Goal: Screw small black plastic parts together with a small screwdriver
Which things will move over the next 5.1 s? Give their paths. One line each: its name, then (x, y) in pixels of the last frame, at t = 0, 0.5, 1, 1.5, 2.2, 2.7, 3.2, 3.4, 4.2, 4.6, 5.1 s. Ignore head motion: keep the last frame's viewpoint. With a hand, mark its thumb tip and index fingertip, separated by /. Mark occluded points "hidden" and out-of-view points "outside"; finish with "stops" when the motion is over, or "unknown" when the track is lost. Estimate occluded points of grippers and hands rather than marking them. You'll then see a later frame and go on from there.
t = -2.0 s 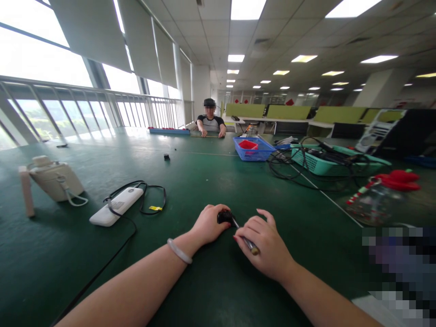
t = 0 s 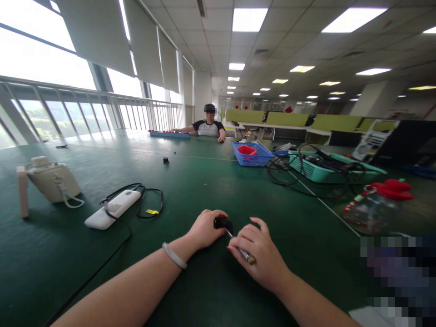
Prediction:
small silver screwdriver: (240, 248) (242, 242) (247, 233) (262, 226) (256, 235) (257, 235) (253, 251) (249, 254) (247, 255) (249, 245) (260, 244)
black plastic housing: (221, 223) (221, 223) (222, 224) (222, 224) (228, 234) (226, 231) (227, 232) (227, 233) (230, 238) stops
left hand: (224, 231)/(228, 218) (225, 231)/(227, 217) (226, 232)/(228, 213) (227, 234)/(229, 220) (235, 248)/(234, 228) (231, 241)/(235, 225) (233, 245)/(235, 225) (232, 244)/(236, 226) (234, 249)/(242, 232) stops
right hand: (232, 245)/(232, 250) (236, 239)/(233, 243) (241, 230)/(238, 234) (254, 217)/(253, 229) (243, 226)/(249, 239) (253, 222)/(250, 240) (245, 244)/(245, 254) (242, 249)/(242, 257) (236, 250)/(239, 261) (244, 230)/(243, 250) (254, 233)/(251, 248)

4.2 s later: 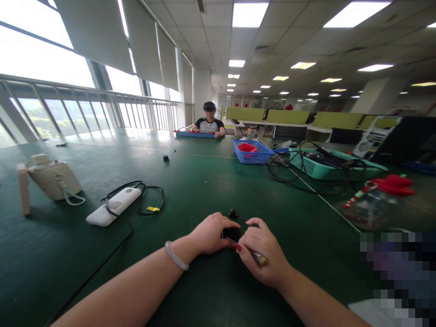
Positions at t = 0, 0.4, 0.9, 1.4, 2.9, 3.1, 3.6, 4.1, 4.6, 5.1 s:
small silver screwdriver: (248, 250) (249, 240) (260, 239) (257, 230) (262, 218) (263, 218) (263, 221) stops
black plastic housing: (230, 233) (231, 233) (231, 234) (233, 229) (227, 230) (227, 236) (198, 280) (138, 263) stops
small black plastic insert: (233, 213) (233, 213) (233, 213) (233, 213) hidden hidden hidden (151, 262) (123, 247) hidden
left hand: (235, 245)/(242, 228) (237, 249)/(243, 229) (237, 247)/(242, 227) (237, 238)/(244, 220) (231, 235)/(238, 221) (231, 242)/(240, 225) (199, 284)/(217, 277) (148, 269)/(163, 256) (119, 252)/(126, 229) (122, 262)/(138, 248)
right hand: (237, 244)/(240, 256) (245, 226)/(243, 245) (255, 228)/(252, 243) (246, 221)/(245, 238) (267, 204)/(259, 217) (268, 203)/(260, 217) (270, 205)/(261, 218) (268, 204)/(259, 218) stops

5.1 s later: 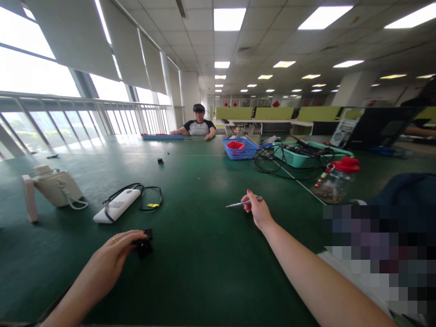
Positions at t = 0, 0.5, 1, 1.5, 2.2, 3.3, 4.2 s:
black plastic housing: (144, 244) (144, 244) (143, 243) (142, 243) (142, 237) (146, 231) (150, 259)
small black plastic insert: hidden hidden hidden (130, 248) (133, 248) (144, 258) hidden
left hand: (132, 245)/(144, 235) (135, 249)/(149, 243) (133, 249)/(144, 244) (144, 242)/(140, 238) (150, 245)/(139, 244) (139, 237)/(151, 221) (140, 261)/(159, 246)

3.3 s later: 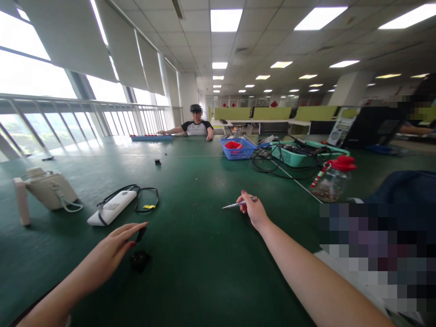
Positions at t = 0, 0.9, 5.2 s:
black plastic housing: (141, 233) (145, 262) (215, 211)
left hand: (134, 240)/(146, 223) (135, 264)/(155, 248) (216, 213)/(221, 206)

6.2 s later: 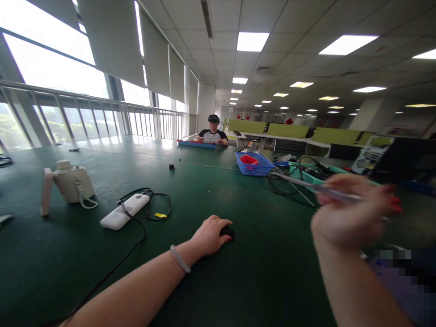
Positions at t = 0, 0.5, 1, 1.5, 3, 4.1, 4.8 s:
small silver screwdriver: hidden (255, 226) (254, 228) (253, 216) (252, 236) (229, 256) (241, 253)

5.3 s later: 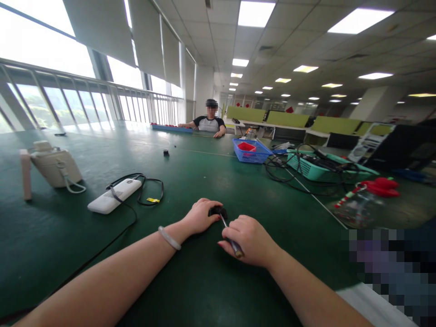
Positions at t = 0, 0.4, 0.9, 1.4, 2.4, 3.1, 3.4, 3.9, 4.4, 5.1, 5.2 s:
right hand: (221, 242)/(227, 241) (218, 254)/(228, 247) (218, 244)/(227, 241) (220, 240)/(228, 240) (225, 232)/(229, 238) stops

